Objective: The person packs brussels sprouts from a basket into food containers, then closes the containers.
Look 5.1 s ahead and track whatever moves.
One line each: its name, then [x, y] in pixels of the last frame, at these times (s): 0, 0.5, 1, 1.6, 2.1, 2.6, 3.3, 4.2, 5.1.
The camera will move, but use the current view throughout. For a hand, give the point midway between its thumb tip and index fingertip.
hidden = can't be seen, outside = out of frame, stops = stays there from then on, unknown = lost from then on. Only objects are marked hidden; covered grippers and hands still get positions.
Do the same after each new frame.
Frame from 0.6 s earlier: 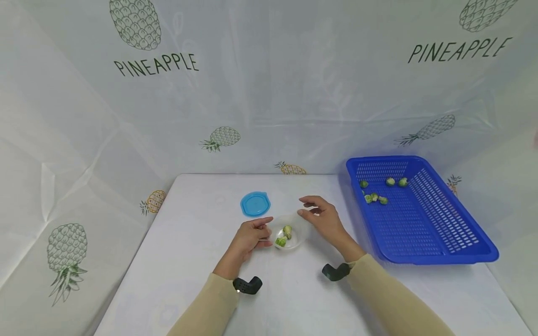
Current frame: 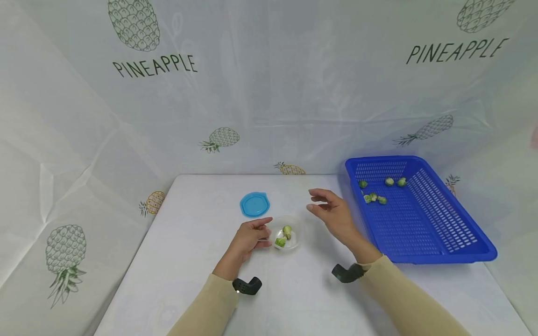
right hand: [312, 200] [328, 191] [349, 176] [381, 164] [384, 173] [388, 180] [386, 191] [385, 198] [390, 192]

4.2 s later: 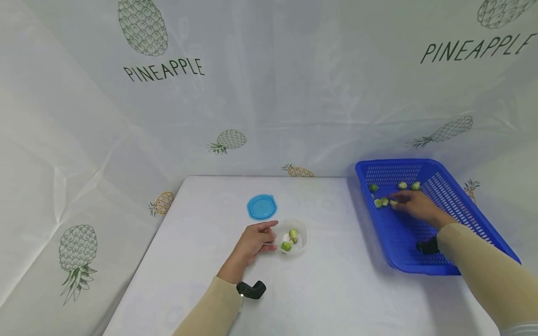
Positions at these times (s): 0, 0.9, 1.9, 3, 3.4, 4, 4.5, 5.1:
green brussels sprout: [393, 203] [397, 196] [397, 194] [394, 186] [392, 184] [379, 185] [362, 191] [344, 201]
right hand: [397, 202] [403, 197] [404, 193] [401, 184] [400, 183] [388, 184] [371, 189] [350, 200]

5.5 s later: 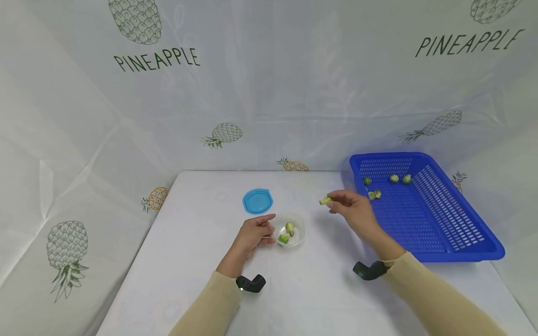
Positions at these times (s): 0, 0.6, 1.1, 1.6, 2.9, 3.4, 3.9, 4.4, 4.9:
green brussels sprout: [325, 200] [304, 210] [295, 214] [289, 217] [285, 222] [284, 224] [280, 230] stops
right hand: [331, 201] [308, 212] [298, 215] [292, 219] [287, 224] [285, 227] [286, 224] [288, 219] [302, 204]

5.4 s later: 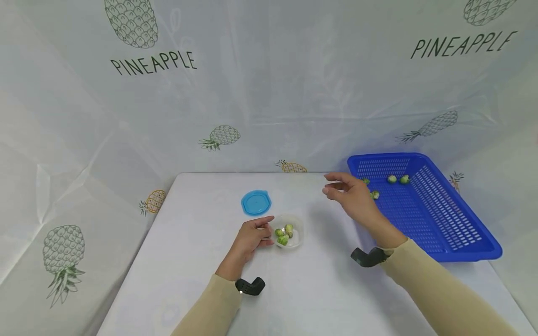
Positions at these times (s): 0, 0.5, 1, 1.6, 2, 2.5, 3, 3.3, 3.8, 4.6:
green brussels sprout: [376, 194] [376, 194] [376, 194] [376, 194] [376, 194] [376, 194] [379, 197] [379, 194] [383, 187] [383, 185]
right hand: [328, 184] [359, 167] [377, 168] [381, 180] [381, 187] [380, 194] [386, 199] [386, 196] [390, 189] [388, 184]

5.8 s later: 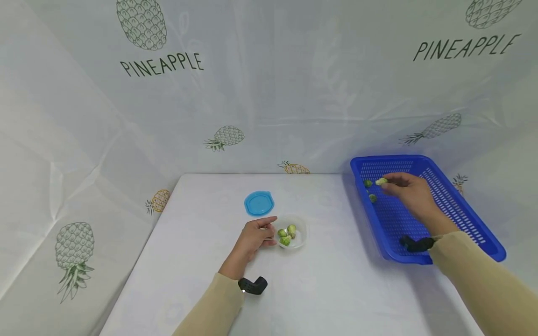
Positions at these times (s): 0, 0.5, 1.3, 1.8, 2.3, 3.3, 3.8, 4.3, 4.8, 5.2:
green brussels sprout: [382, 181] [377, 182] [360, 188] [350, 195] [338, 202] [318, 221] [312, 222] [306, 223] [303, 224] [298, 232]
right hand: [388, 182] [384, 183] [367, 188] [356, 196] [344, 204] [322, 223] [315, 224] [308, 226] [304, 227] [302, 227]

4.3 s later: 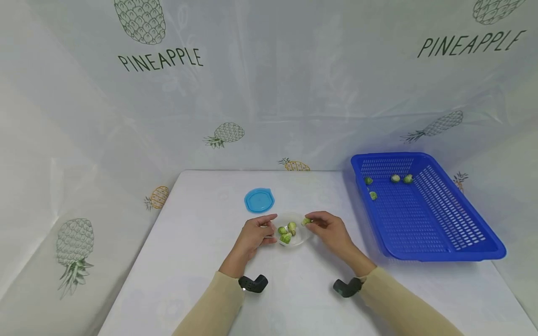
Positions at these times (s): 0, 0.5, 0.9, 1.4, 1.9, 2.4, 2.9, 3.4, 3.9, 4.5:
green brussels sprout: [307, 221] [304, 222] [299, 230] stops
right hand: [309, 224] [305, 225] [303, 225] [303, 225] [305, 222] [314, 211] [343, 179] [376, 159] [380, 170] [381, 182]

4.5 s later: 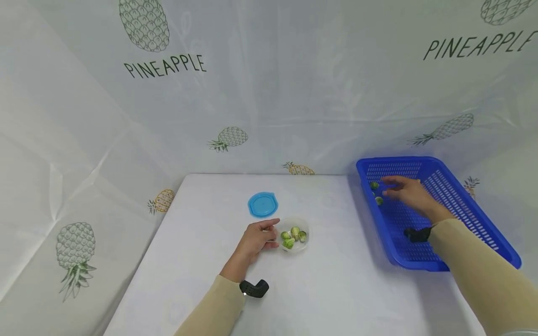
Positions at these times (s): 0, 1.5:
right hand: [387, 187] [388, 198]

